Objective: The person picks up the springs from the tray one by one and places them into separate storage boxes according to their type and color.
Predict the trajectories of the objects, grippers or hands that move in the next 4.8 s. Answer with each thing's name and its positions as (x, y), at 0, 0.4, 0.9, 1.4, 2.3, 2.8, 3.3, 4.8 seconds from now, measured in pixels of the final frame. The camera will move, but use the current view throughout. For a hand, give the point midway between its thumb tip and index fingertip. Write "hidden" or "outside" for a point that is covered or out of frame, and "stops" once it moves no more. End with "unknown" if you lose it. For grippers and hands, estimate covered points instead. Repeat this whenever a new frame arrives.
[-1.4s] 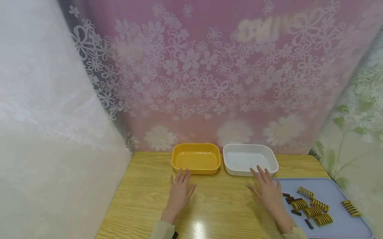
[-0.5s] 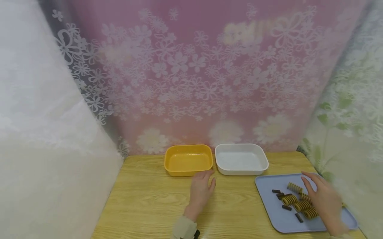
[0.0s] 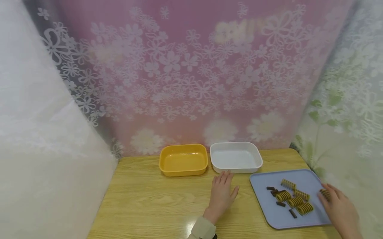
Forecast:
light blue plastic tray: (295, 198) (295, 198) (295, 198) (294, 198) (291, 198) (286, 198) (283, 199) (269, 200)
left hand: (239, 179) (257, 189) (270, 201) (269, 203) (264, 202) (259, 202) (257, 203) unknown
right hand: (324, 188) (332, 201) (335, 211) (334, 212) (329, 212) (331, 212) (326, 212) (308, 215)

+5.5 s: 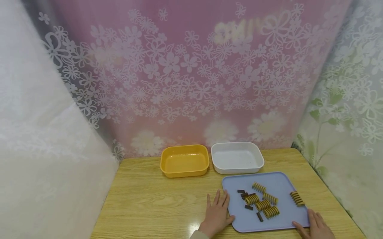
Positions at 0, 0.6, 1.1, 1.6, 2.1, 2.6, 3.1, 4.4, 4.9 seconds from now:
light blue plastic tray: (265, 201) (262, 201) (262, 201) (262, 200) (262, 201) (257, 201) (253, 201) (242, 201) (239, 202)
left hand: (236, 205) (233, 204) (231, 199) stops
right hand: (304, 215) (303, 205) (296, 194) (295, 194) (295, 194) (290, 194) (285, 195) (274, 197) (271, 198)

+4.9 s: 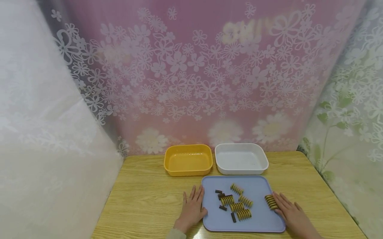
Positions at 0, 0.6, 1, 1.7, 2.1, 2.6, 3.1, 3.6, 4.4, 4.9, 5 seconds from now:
light blue plastic tray: (242, 203) (235, 205) (231, 205) (225, 204) (220, 205) (217, 206) stops
large yellow coil spring: (271, 202) (271, 202) (271, 202) (271, 202) (271, 202) (271, 202) (271, 202) (226, 210) (219, 201) stops
left hand: (208, 197) (202, 199) (198, 198) (192, 198) (188, 198) (186, 199) (191, 196) (191, 198) stops
right hand: (275, 201) (269, 204) (265, 203) (259, 203) (255, 204) (253, 206) (253, 203) (250, 205) (246, 192) (242, 195) (242, 195)

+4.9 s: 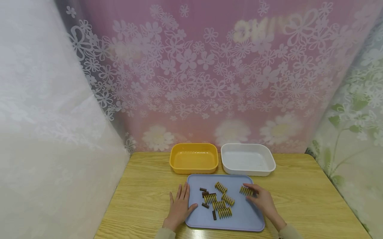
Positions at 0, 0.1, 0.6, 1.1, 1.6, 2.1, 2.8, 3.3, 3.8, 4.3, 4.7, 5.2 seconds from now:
large yellow coil spring: (247, 191) (246, 192) (245, 192) (245, 192) (245, 192) (246, 176) (249, 159) (243, 160) (240, 164) stops
right hand: (249, 190) (248, 190) (245, 192) (244, 191) (245, 190) (246, 174) (249, 157) (243, 160) (240, 164) (239, 164) (239, 159) (237, 158)

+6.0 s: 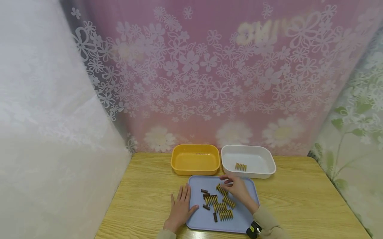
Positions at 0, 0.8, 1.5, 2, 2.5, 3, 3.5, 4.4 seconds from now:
large yellow coil spring: (222, 190) (221, 189) (226, 180) (233, 176) (246, 163) (254, 161) (252, 166) (254, 165)
right hand: (224, 181) (222, 188) (227, 178) (234, 174) (247, 161) (254, 160) (254, 165) (254, 159)

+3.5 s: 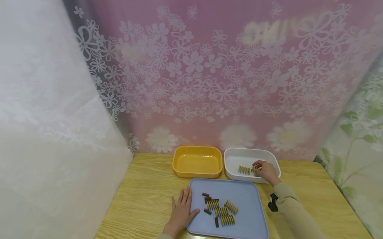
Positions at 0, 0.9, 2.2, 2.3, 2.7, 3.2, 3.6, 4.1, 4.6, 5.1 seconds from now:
large yellow coil spring: (231, 206) (231, 206) (231, 206) (231, 206) (231, 206) (234, 203) (237, 198) (241, 192) (245, 186) (245, 167)
right hand: (258, 169) (258, 164) (239, 188) (236, 191) (232, 202) (234, 203) (237, 196) (242, 190) (246, 184) (245, 166)

